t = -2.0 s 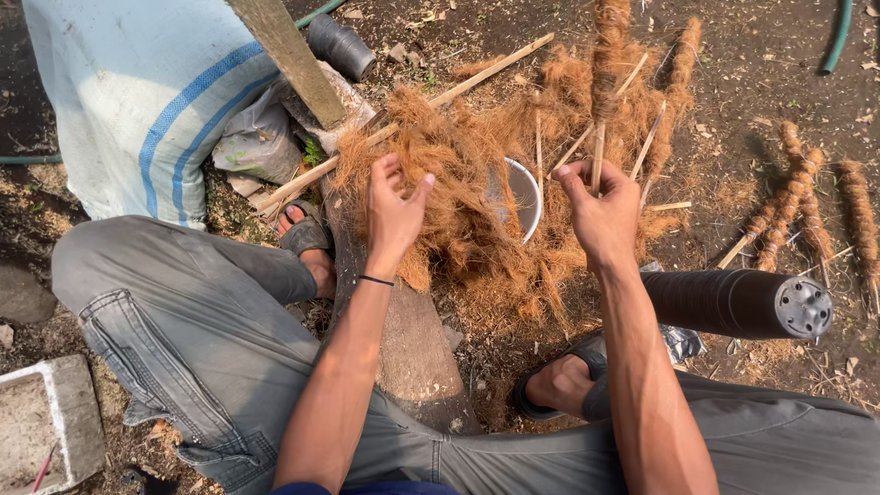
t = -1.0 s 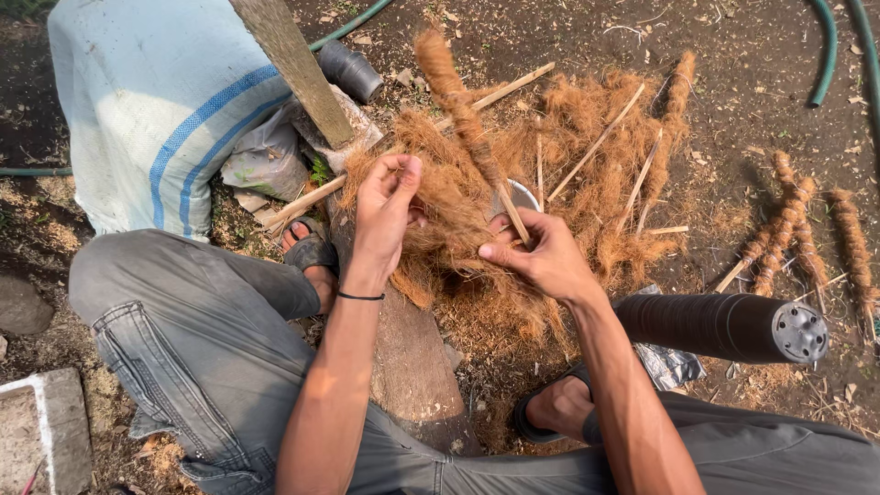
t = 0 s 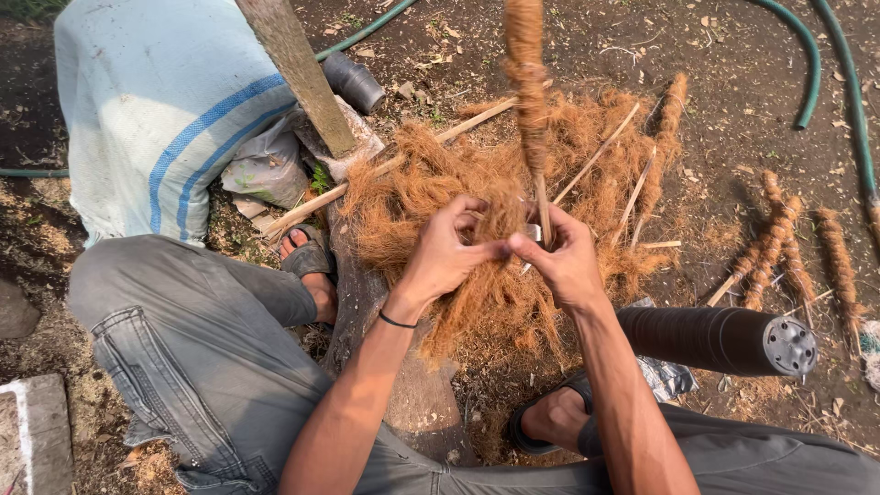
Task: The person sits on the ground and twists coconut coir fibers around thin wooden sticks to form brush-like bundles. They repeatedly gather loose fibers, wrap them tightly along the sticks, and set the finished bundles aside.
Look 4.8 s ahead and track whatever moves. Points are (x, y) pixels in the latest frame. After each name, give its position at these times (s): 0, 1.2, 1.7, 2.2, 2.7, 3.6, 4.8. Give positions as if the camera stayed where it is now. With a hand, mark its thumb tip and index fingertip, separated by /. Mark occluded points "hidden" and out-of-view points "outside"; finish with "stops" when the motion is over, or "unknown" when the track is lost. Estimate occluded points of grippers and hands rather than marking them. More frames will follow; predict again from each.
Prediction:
coir-wrapped wooden stick: (532, 124) (736, 131) outside (585, 126) (593, 119) (660, 118) (603, 121)
tuft of loose coir fibers: (492, 254) (597, 254) (654, 219) (521, 250) (535, 235) (515, 209) (533, 231)
left hand: (511, 250)/(490, 207) (527, 280)/(529, 275) (465, 261)/(457, 250) (509, 225)/(493, 208) (512, 238)/(517, 218) (442, 197)/(443, 201) (518, 232)/(507, 227)
right hand: (507, 235)/(518, 232) (642, 192)/(645, 197) (739, 185)/(740, 192) (533, 235)/(541, 219) (544, 221)/(544, 211) (593, 216)/(590, 210) (552, 224)/(552, 220)

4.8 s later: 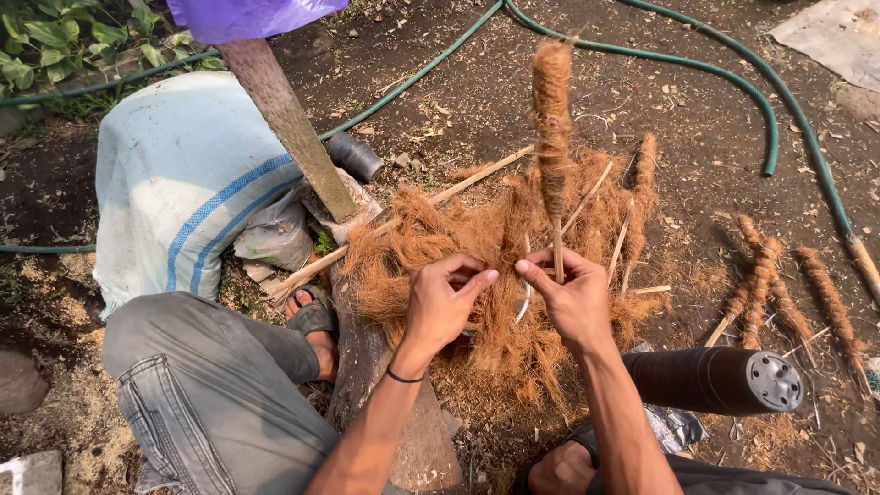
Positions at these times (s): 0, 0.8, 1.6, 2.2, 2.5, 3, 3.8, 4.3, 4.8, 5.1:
coir-wrapped wooden stick: (553, 179) (683, 168) (531, 183) (523, 183) (524, 183) (554, 178) (546, 187) (673, 188) (601, 179) (682, 164)
tuft of loose coir fibers: (506, 275) (566, 257) (507, 280) (494, 279) (493, 279) (505, 244) (486, 274) (581, 241) (535, 257) (596, 230)
left hand: (494, 276)/(484, 273) (340, 232)/(341, 234) (499, 279)/(491, 271) (486, 278)/(484, 269) (481, 277)/(476, 266) (399, 244)/(396, 242) (458, 270)/(455, 262) (312, 218)/(305, 218) (529, 332)/(522, 305) (479, 312)/(475, 324)
right hand: (520, 267)/(521, 264) (621, 242)/(623, 243) (509, 282)/(512, 267) (510, 281)/(515, 275) (507, 280)/(511, 268) (524, 265)/(533, 270) (517, 274)/(518, 265) (611, 240)/(616, 248) (559, 258)/(559, 259) (613, 245)/(613, 240)

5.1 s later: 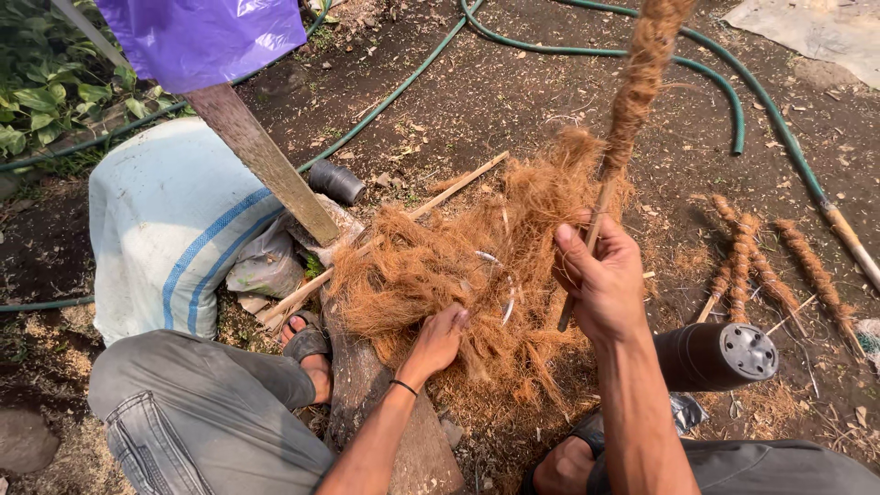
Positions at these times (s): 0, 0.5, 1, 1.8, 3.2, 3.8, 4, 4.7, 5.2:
coir-wrapped wooden stick: (619, 148) (514, 168) (474, 198) (492, 193) (519, 190) (525, 184) (493, 193) (445, 214) (468, 202)
tuft of loose coir fibers: (550, 220) (470, 253) (451, 297) (462, 301) (454, 287) (446, 279) (446, 284) (439, 282) (443, 278)
left hand: (465, 314)/(464, 327) (442, 278)/(453, 254) (473, 315)/(464, 286) (450, 284)/(448, 272) (436, 287)/(434, 282) (422, 275)/(420, 275) (424, 275)/(421, 274) (426, 278)/(420, 265) (439, 277)/(437, 261)
right hand: (566, 233)/(568, 228) (493, 274)/(494, 270) (464, 284)/(475, 274) (474, 277)/(477, 265) (480, 273)/(496, 263) (483, 268)/(497, 260) (469, 276)/(480, 268) (455, 297)/(455, 278) (451, 292)/(466, 279)

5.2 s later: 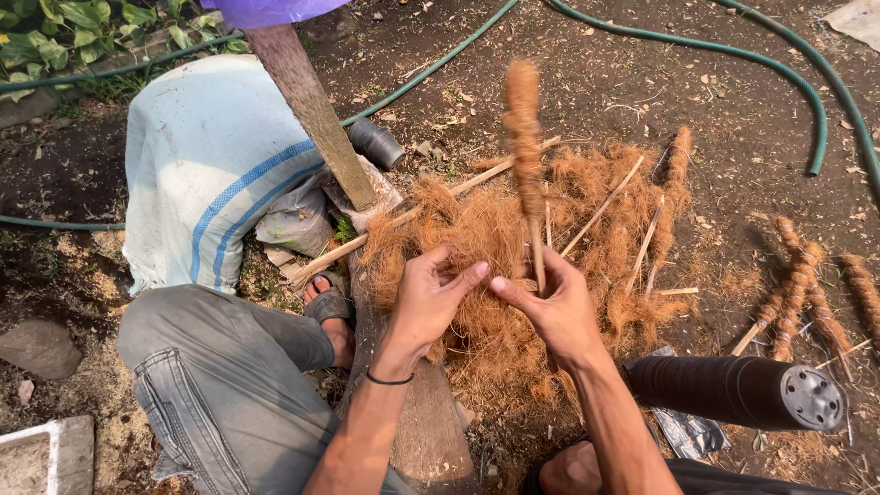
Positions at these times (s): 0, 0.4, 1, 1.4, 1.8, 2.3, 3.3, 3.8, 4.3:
coir-wrapped wooden stick: (529, 190) (611, 165) (748, 152) (647, 159) (671, 163) (557, 188) (609, 182) (564, 185) (500, 196)
tuft of loose coir fibers: (490, 268) (551, 220) (653, 195) (572, 220) (597, 220) (514, 273) (511, 259) (490, 253) (455, 248)
left hand: (489, 268)/(485, 249) (531, 334)/(532, 306) (461, 330)/(455, 308) (555, 333)/(551, 322) (516, 366)/(503, 343) (498, 287)/(492, 256) (465, 258)/(467, 244) (468, 254)/(454, 224) (456, 249)/(444, 231)
right hand: (496, 285)/(512, 272) (552, 250)/(563, 247) (640, 246)/(655, 218) (572, 261)/(586, 255) (579, 281)/(595, 243) (537, 296)/(537, 265) (555, 254)/(562, 240) (511, 267)/(530, 242) (527, 276)/(518, 261)

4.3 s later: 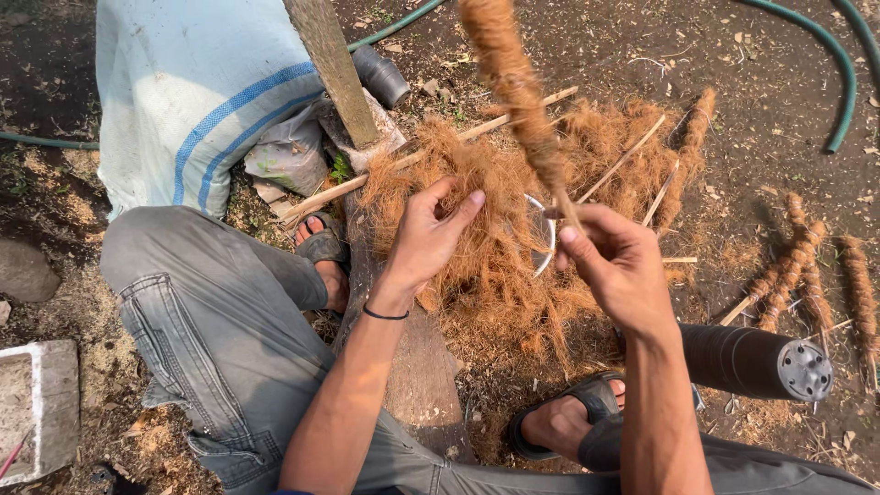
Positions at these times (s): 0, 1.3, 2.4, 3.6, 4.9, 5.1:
coir-wrapped wooden stick: (542, 144) (460, 198) (494, 216) (468, 199) (566, 276) (581, 299)
tuft of loose coir fibers: (478, 199) (472, 239) (502, 231) (488, 227) (557, 292) (570, 313)
left hand: (480, 200)/(467, 180) (495, 215)/(498, 206) (483, 245)/(487, 243) (491, 217)/(493, 215) (575, 319)/(564, 309) (586, 346)/(562, 332)
right hand: (561, 235)/(551, 218) (527, 249)/(526, 244) (524, 248)/(515, 248) (502, 257)/(504, 236) (577, 259)/(580, 208) (613, 280)/(576, 232)

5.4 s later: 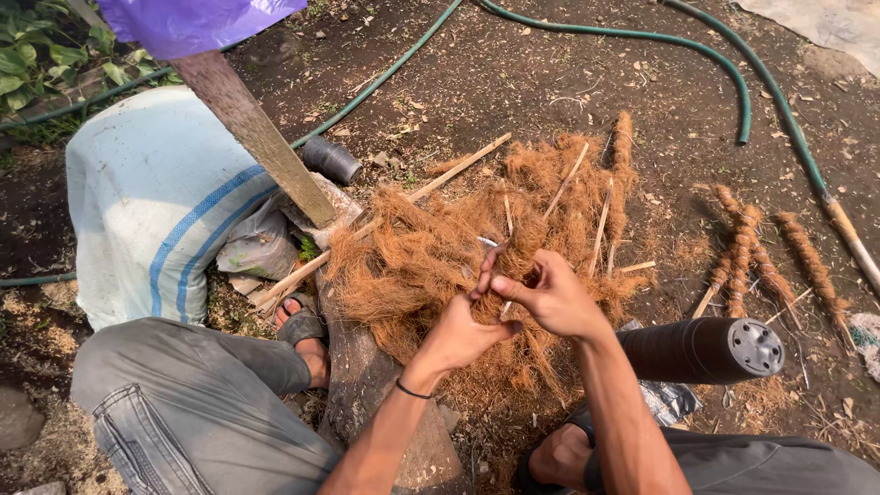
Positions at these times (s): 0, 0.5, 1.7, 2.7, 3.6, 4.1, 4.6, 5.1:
coir-wrapped wooden stick: (514, 275) (502, 320) (531, 371) hidden hidden hidden hidden hidden
tuft of loose coir fibers: (501, 335) (496, 336) (524, 389) hidden hidden hidden hidden hidden
left hand: (520, 320)/(507, 299) (522, 374)/(492, 367) (532, 425)/(505, 412) (527, 343)/(518, 327) (562, 314)/(542, 328) unknown
right hand: (492, 285)/(490, 284) (531, 288)/(501, 246) (634, 293)/(543, 254) (569, 229)/(566, 253) (600, 228)/(603, 253) (621, 206)/(622, 217) (585, 271)/(604, 283) (555, 242)/(547, 269)

